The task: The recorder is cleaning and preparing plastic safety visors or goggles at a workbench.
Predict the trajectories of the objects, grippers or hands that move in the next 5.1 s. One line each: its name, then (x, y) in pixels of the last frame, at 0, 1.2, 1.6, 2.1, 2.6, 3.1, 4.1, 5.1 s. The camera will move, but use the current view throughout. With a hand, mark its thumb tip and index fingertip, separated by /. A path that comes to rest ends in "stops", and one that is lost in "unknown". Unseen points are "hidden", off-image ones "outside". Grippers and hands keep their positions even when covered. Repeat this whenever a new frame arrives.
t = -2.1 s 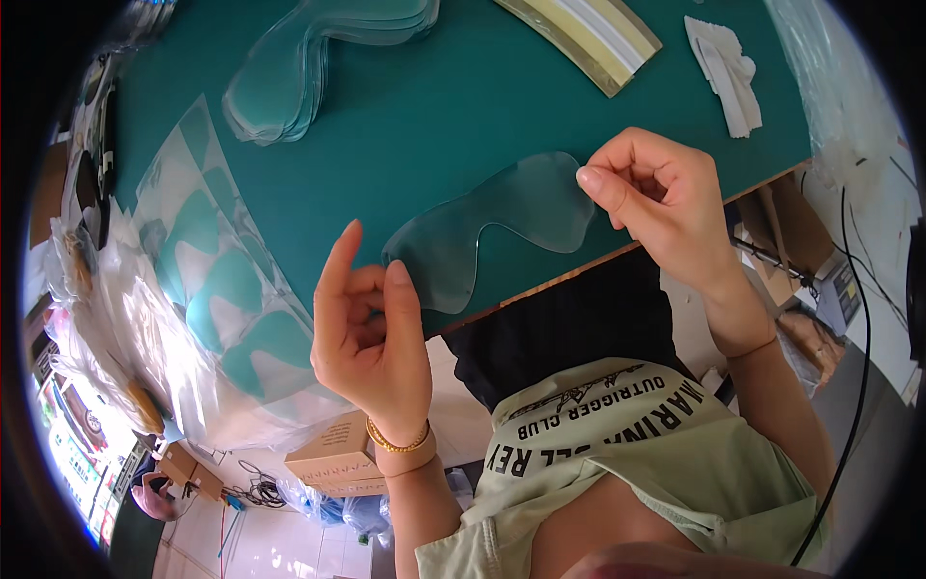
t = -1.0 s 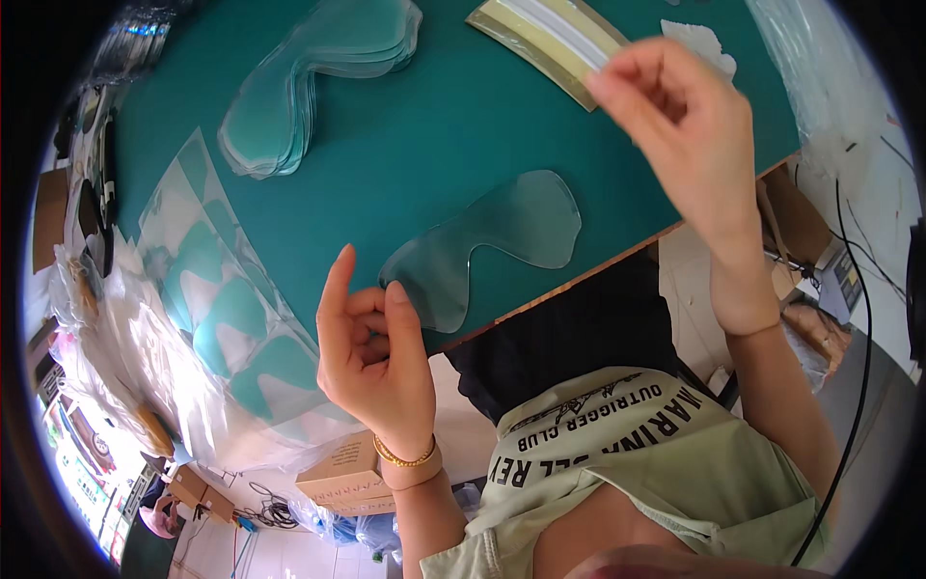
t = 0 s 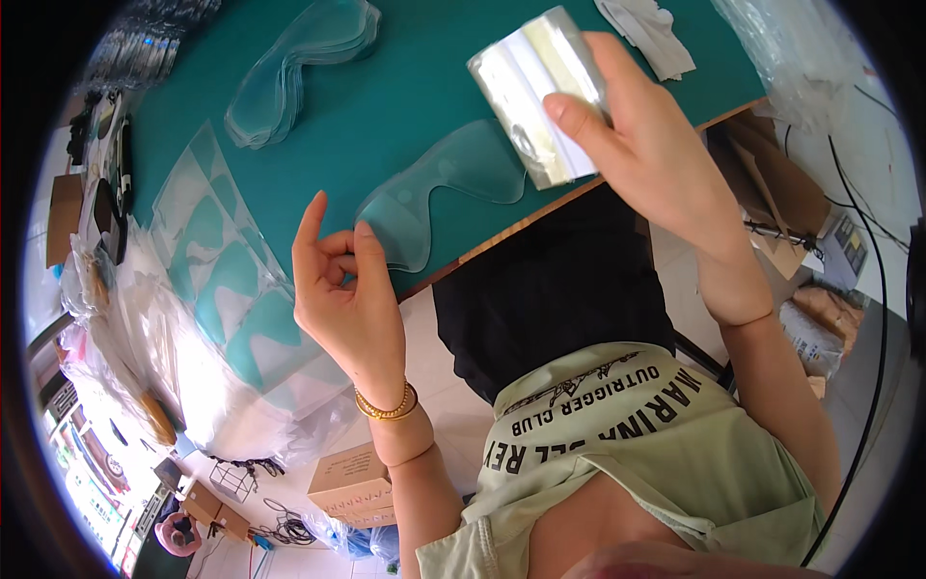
clear goggle lens with film: (434, 172) (394, 227) (459, 151) (434, 175) (300, 38) hidden hidden hidden
clear goggle lens: hidden hidden hidden hidden outside (409, 194) stops
gold and white striped squeegee: (540, 98) (405, 148) (357, 226) outside stops
white wiping cloth: (647, 32) (647, 32) (647, 32) (647, 32) (647, 32) (625, 22) (438, 129) (636, 56)
clear plastic backing sheet: (224, 268) (224, 268) (224, 268) (224, 268) (224, 268) (224, 268) (224, 268) (251, 266)
left hand: (364, 228)/(328, 200) (365, 258)/(317, 230) (339, 274)/(299, 242) (409, 217)/(383, 180) (280, 73)/(251, 63) (334, 240)/(303, 195) (429, 254)/(364, 204) (214, 296)/(189, 295)
right hand: (557, 108)/(573, 65) (416, 162)/(447, 125) (382, 239)/(398, 194) outside outside (613, 6)/outside (451, 138)/(465, 127) (287, 143)/(256, 137)

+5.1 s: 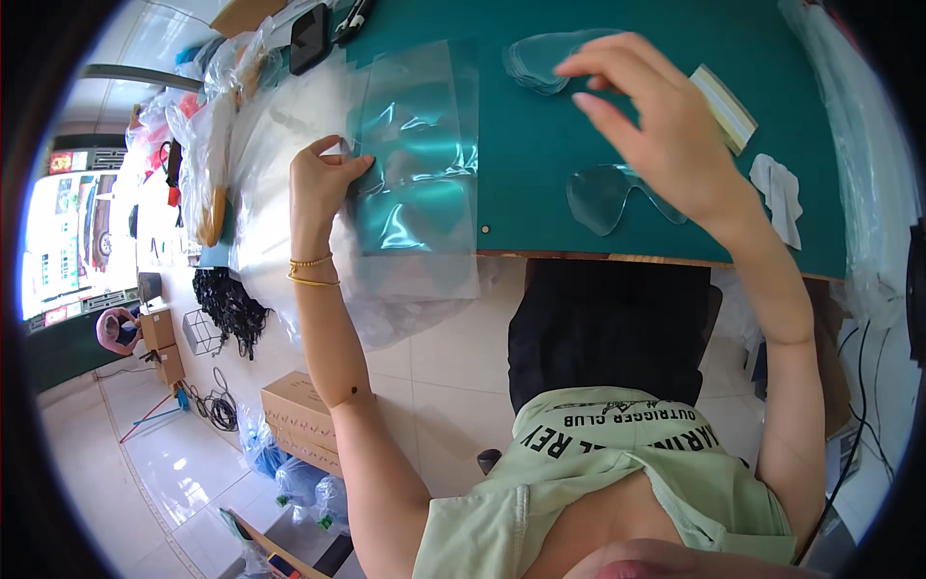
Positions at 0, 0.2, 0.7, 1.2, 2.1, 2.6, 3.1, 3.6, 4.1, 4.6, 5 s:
gold and white striped squeegee: (725, 109) (725, 109) (725, 109) (725, 109) (725, 109) (725, 109) (725, 109) (725, 109) (725, 109) (681, 175) (725, 165)
goggle-shaped protective film: (409, 148) (377, 119) (386, 77) (469, 126) (628, 188) (625, 196) (627, 196) (624, 197) (622, 190) (610, 192) (621, 176)
clear plastic backing sheet: (415, 162) (415, 178) (412, 147) (452, 126) stops
left hand: (371, 157)/(341, 142) (362, 150)/(356, 142) (373, 153)/(356, 133) (418, 115)/(435, 99) (561, 210)/(547, 185) (552, 218)/(536, 190) (557, 217)/(540, 188) (556, 218)/(537, 186) (560, 206)/(539, 170) (566, 203)/(544, 166) (562, 194)/(542, 158)
right hand: (590, 100)/(575, 79) (418, 116)/(417, 106) (425, 12)/(437, 15) (526, 147)/(545, 144) (690, 188)/(692, 206) (685, 197)/(691, 216) (688, 195)/(694, 216) (683, 196)/(692, 218) (720, 118)/(751, 91) (682, 180)/(698, 151) (730, 159)/(741, 138)

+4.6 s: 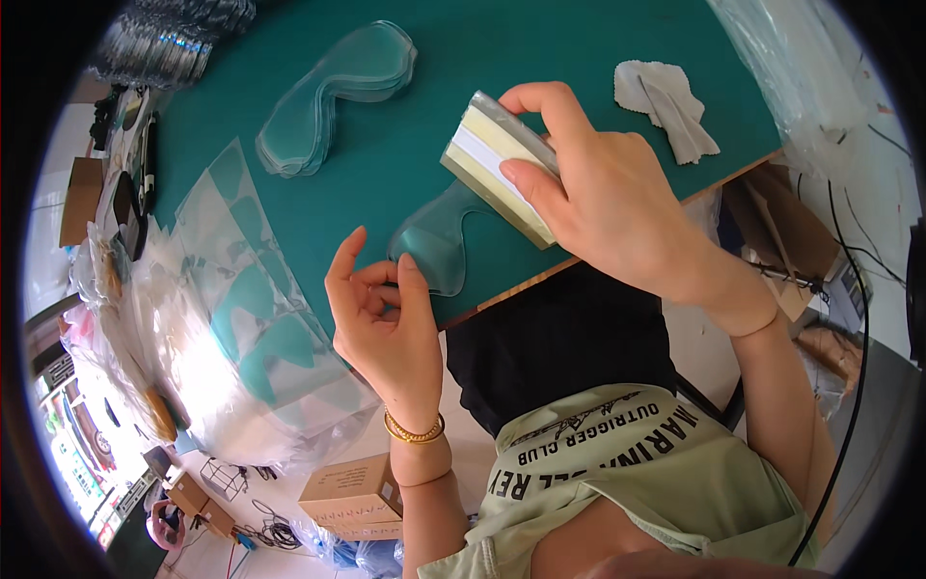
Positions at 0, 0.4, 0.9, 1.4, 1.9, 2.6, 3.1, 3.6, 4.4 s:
gold and white striped squeegee: (509, 168) (567, 111) (603, 82) (603, 82) (603, 82) (585, 78) (551, 83) (533, 129) (474, 139)
goggle-shaped protective film: (449, 217) (453, 188) (455, 189) (463, 205) (448, 207) (458, 189) (455, 188) (450, 201) (440, 218)
left hand: (406, 262)/(363, 236) (398, 252)/(358, 226) (396, 259)/(358, 226) (435, 290)/(348, 293) (396, 287)/(308, 275) (391, 260)/(325, 234) (391, 262)/(324, 236) (403, 249)/(295, 213) (398, 284)/(331, 252)
right hand: (518, 166)/(522, 115) (574, 94)/(580, 57) (555, 143)/(570, 86) (528, 183)/(537, 135) (528, 188)/(561, 171) (570, 85)/(615, 58) (545, 82)/(588, 67) (528, 129)/(571, 120) (477, 141)/(509, 118)

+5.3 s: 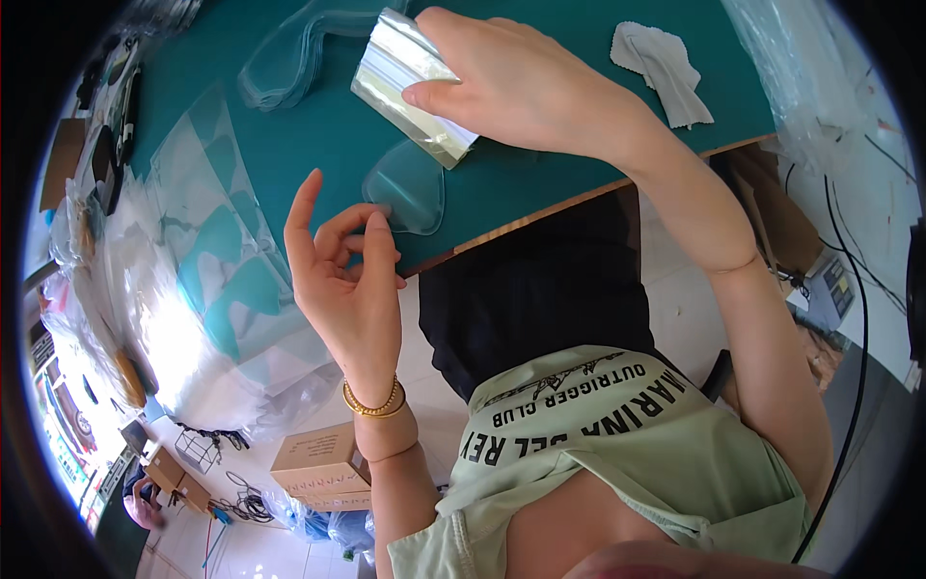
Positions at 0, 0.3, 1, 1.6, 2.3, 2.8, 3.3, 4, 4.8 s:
gold and white striped squeegee: (415, 88) (380, 172) (389, 114) (449, 82) (499, 9) (539, 35) stops
white wiping cloth: (661, 71) (661, 71) (661, 71) (661, 71) (661, 71) (624, 42) (672, 70) (665, 77) (665, 77)
black and white utility knife: (129, 98) (129, 98) (129, 98) (129, 98) (129, 98) (129, 98) (123, 118) (137, 135) (529, 298)
left hand: (378, 217)/(322, 180) (358, 214)/(314, 181) (343, 204)/(312, 177) (338, 198)/(315, 171) (323, 242)/(309, 213) (265, 284)/(256, 265) (149, 143)/(132, 148) (186, 185)/(153, 183) (372, 222)/(367, 210)
right hand: (410, 105)/(445, 74) (397, 182)/(419, 139) (390, 123)/(422, 88) (447, 86)/(481, 72) (558, 11)/outside (630, 52)/(627, 61) (627, 60)/(637, 100) (571, 102)/(555, 88) (519, 284)/(494, 209)

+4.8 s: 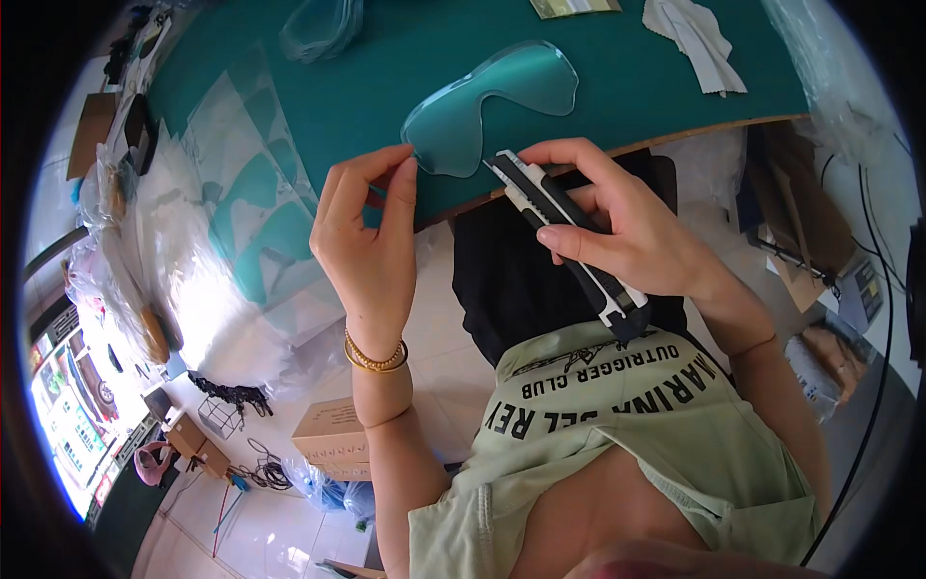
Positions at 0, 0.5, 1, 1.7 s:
black and white utility knife: (566, 243) (561, 236) (556, 237) (544, 232)
left hand: (411, 164)/(407, 153) (430, 152)/(423, 139) (438, 154)/(433, 143) (439, 161)/(431, 145)
right hand: (556, 233)/(533, 160) (547, 230)/(518, 154) (539, 230)/(513, 160) (524, 234)/(501, 156)

